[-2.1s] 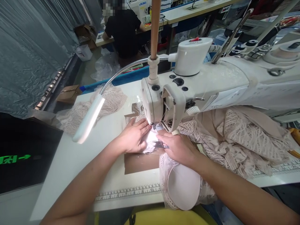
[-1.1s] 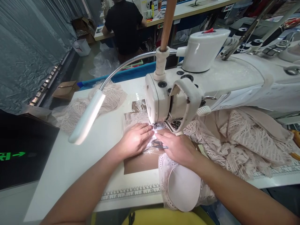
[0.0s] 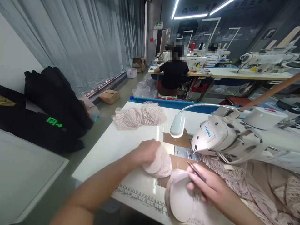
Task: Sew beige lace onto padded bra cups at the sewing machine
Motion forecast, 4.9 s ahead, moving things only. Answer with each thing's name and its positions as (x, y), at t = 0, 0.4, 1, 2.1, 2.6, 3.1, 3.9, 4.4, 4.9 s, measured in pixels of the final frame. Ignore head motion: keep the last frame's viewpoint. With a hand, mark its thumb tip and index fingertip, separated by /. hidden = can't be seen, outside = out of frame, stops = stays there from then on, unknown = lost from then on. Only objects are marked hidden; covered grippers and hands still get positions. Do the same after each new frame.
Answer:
beige lace bra cup: (158, 161) (131, 118) hidden hidden hidden hidden hidden hidden hidden
beige lace bra cup: (183, 197) (147, 113) hidden hidden hidden hidden hidden hidden hidden
padded bra cup with lace overlay: hidden hidden hidden outside outside outside outside (154, 215) (127, 181)
padded bra cup with lace overlay: hidden hidden hidden outside (258, 223) (154, 200) (159, 177) (164, 169) (165, 156)
dark metal thread snips: (197, 173) (218, 183) (253, 199) outside outside outside (184, 198) (183, 190) (226, 200)
left hand: (153, 154)/(157, 152) (125, 111)/(128, 109) (143, 134)/(143, 128) outside/(287, 221) outside (149, 199)/(150, 187) (176, 208)/(176, 198) (179, 205)/(180, 195) (143, 148)/(144, 146)
right hand: (189, 171)/(189, 181) (157, 119)/(151, 113) (243, 193)/(232, 184) outside (288, 187)/(273, 175) (299, 213)/(290, 204) (184, 200)/(175, 198) (184, 194)/(173, 192) (222, 198)/(213, 184)

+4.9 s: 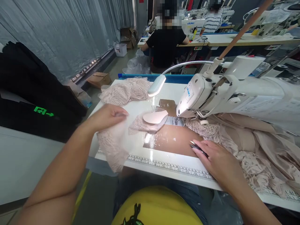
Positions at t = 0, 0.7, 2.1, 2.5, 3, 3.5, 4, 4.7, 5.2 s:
padded bra cup with lace overlay: (113, 144) (120, 113) (133, 141) (144, 161) (179, 191) (223, 161) (189, 188) (184, 172) (179, 161)
padded bra cup with lace overlay: (149, 122) (160, 134) (134, 125) (134, 125) (134, 125) (120, 123) stops
dark metal thread snips: (199, 149) (218, 157) stops
left hand: (126, 117)/(129, 116) (154, 131)/(153, 137) (137, 153)/(141, 136) (142, 146)/(148, 151) (160, 143)/(157, 144) (129, 141)/(127, 124) (148, 176)/(150, 182) (167, 174)/(166, 174) (162, 144)/(164, 158)
right hand: (197, 148)/(192, 141) (190, 156)/(186, 136) (139, 139)/(134, 143) (152, 153)/(153, 155) (200, 196)/(175, 168) (185, 197)/(174, 182) (223, 189)/(231, 188) (186, 163)/(179, 142) (186, 154)/(184, 161)

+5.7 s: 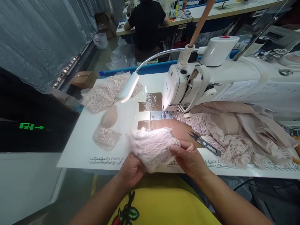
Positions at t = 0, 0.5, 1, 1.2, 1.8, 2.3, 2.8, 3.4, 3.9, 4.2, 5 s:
padded bra cup with lace overlay: (152, 148) (153, 146) (147, 162) (148, 163) (149, 165) (154, 169) (158, 175) (152, 119) (157, 127) (156, 125) (155, 116)
left hand: (152, 159)/(152, 139) (161, 170)/(159, 157) (149, 163)/(151, 144) (151, 164)/(152, 156) (150, 154)/(151, 156) (158, 164)/(155, 156) (159, 150)/(156, 153) (162, 130)/(162, 132) (165, 126)/(167, 124) (163, 122)/(166, 119) (163, 119)/(166, 116)
right hand: (170, 147)/(168, 151) (164, 142)/(161, 141) (154, 161)/(155, 164) (153, 153)/(157, 160) (156, 153)/(159, 155) (159, 155)/(163, 159) (162, 149)/(166, 153) (177, 127)/(171, 128) (173, 128)/(165, 126) (174, 125)/(164, 121) (175, 125)/(165, 121)

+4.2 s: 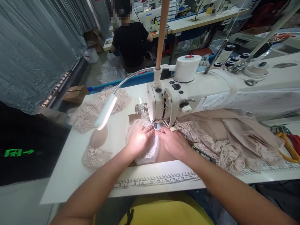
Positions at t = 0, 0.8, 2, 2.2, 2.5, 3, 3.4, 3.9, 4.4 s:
padded bra cup with lace overlay: (144, 141) (142, 132) (111, 156) (111, 156) (111, 156) (96, 151) (102, 147) stops
padded bra cup with lace overlay: (97, 149) (97, 149) (88, 165) (95, 174) (151, 177) (168, 161) (152, 170) (150, 188) (142, 176)
left hand: (153, 135)/(157, 130) (153, 131)/(156, 128) (71, 163)/(77, 164) (72, 184)/(81, 185) (126, 169)/(129, 164) (122, 189)/(120, 156) (114, 172)/(119, 168) (122, 194)/(130, 156) (121, 169)/(133, 161)
right hand: (165, 136)/(155, 133) (166, 136)/(156, 132) (160, 144)/(156, 136) (147, 171)/(140, 149) (152, 172)/(146, 159) outside/(176, 214) (171, 168)/(174, 169) (152, 196)/(153, 182) (154, 174)/(160, 178)

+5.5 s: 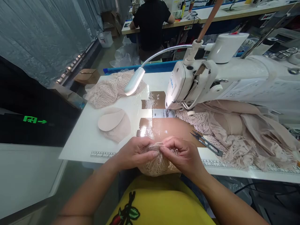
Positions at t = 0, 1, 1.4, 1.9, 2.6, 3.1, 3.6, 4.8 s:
padded bra cup with lace overlay: (157, 159) (155, 148) (148, 119) (153, 121) (154, 119) (152, 115) (155, 135) (155, 131)
left hand: (157, 153)/(158, 153) (148, 128)/(146, 133) (158, 119)/(157, 124) (172, 127)/(166, 133) (166, 119)/(168, 116) (160, 118)/(166, 112) (156, 139)/(168, 143) (157, 125)/(167, 116)
right hand: (161, 146)/(164, 154) (175, 134)/(171, 133) (184, 127)/(180, 128) (174, 128)/(168, 129) (176, 125)/(166, 120) (175, 125)/(166, 119) (178, 124)/(170, 124) (177, 124)/(168, 120)

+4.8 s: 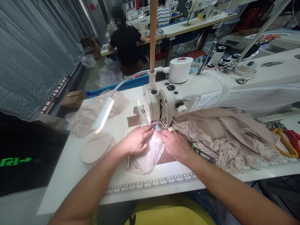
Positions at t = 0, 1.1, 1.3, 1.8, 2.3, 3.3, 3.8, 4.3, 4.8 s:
padded bra cup with lace overlay: (145, 151) (140, 146) (140, 146) (139, 147) (139, 146) (140, 140) (137, 134) (136, 130) (135, 130)
left hand: (146, 143)/(154, 131) (150, 154)/(154, 153) (151, 155)/(158, 151) (151, 154)/(157, 150) (153, 153)/(158, 145) (149, 144)/(155, 135) (147, 138)/(154, 130) (149, 137)/(155, 133) (148, 134)/(153, 128)
right hand: (165, 138)/(156, 134) (170, 158)/(159, 154) (169, 157)/(158, 154) (170, 155)/(159, 152) (169, 152)/(160, 149) (168, 147)/(162, 147) (166, 141)/(160, 141) (164, 137)/(156, 133) (164, 136)/(155, 133)

